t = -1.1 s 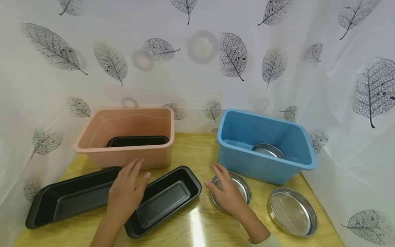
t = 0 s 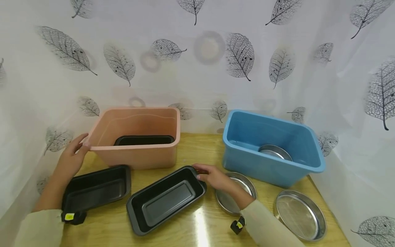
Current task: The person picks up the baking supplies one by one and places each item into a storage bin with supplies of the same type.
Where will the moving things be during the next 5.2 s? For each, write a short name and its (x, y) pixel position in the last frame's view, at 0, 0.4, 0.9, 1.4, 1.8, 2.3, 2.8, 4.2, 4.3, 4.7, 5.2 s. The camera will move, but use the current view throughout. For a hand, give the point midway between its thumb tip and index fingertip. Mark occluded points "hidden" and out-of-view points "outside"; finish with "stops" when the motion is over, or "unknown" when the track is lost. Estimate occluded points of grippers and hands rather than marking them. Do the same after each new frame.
black loaf pan: (167, 200) (167, 200) (166, 200) (167, 200) (166, 200) (164, 201) (163, 201) (153, 167) (153, 163) (151, 146) (144, 132)
right hand: (194, 172) (192, 174) (190, 173) (189, 174) (189, 172) (189, 173) (189, 176) (190, 147) (189, 144) (188, 131) (181, 119)

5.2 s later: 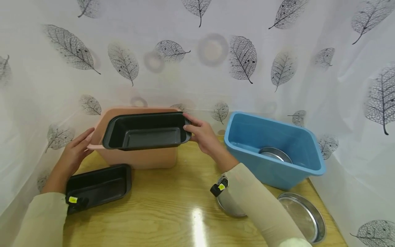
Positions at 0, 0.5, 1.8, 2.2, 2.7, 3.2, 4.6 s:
black loaf pan: (147, 132) (144, 125) (135, 127) (136, 129) (138, 133) (139, 135) (143, 141)
right hand: (184, 120) (176, 112) (156, 112) (155, 113) (153, 117) stops

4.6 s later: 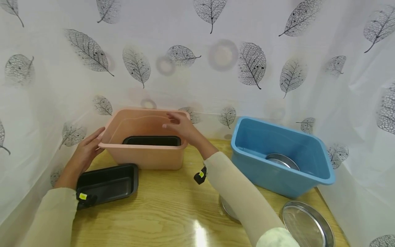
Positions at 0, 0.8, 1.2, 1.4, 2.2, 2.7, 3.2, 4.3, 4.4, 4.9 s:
right hand: (163, 119) (156, 140) (145, 160) (144, 167) (136, 175) (130, 176) (131, 175) (137, 173) (138, 172) (143, 171)

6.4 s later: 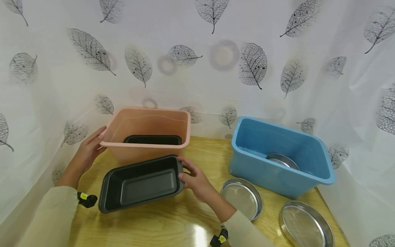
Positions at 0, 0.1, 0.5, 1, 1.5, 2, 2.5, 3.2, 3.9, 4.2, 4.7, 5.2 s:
black loaf pan: (143, 184) (144, 181) (146, 167) (146, 147) (148, 128) (149, 122) (147, 124) (148, 128) (148, 130) (148, 132) (150, 134) (153, 140)
right hand: (178, 166) (180, 163) (187, 152) (188, 135) (185, 119) (178, 112) (171, 111) (165, 112) (165, 115) stops

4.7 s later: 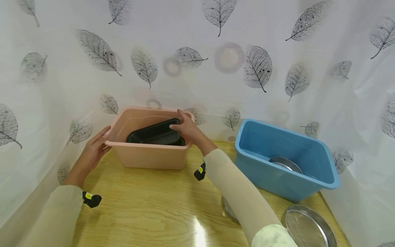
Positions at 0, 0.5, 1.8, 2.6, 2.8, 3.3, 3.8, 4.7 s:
round metal sieve: (230, 207) (230, 207) (230, 207) (230, 207) (230, 207) (230, 207) (230, 207) (255, 199)
left hand: (107, 130) (108, 129) (106, 132) (144, 151) (173, 162) (213, 180) (224, 186) (234, 190)
right hand: (173, 117) (171, 118) (223, 125) (301, 134) (317, 139) (330, 154) (333, 159) (333, 159)

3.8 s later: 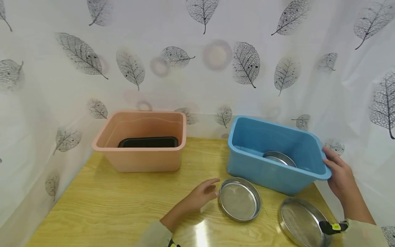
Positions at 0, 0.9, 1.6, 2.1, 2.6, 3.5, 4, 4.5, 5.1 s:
round metal sieve: (240, 200) (240, 199) (233, 198) (232, 200) (236, 191) (253, 162) (259, 147) (267, 142) (277, 140)
left hand: (218, 186) (228, 189) (220, 185) (217, 185) (218, 178) (232, 151) (239, 136) (249, 129) (264, 128)

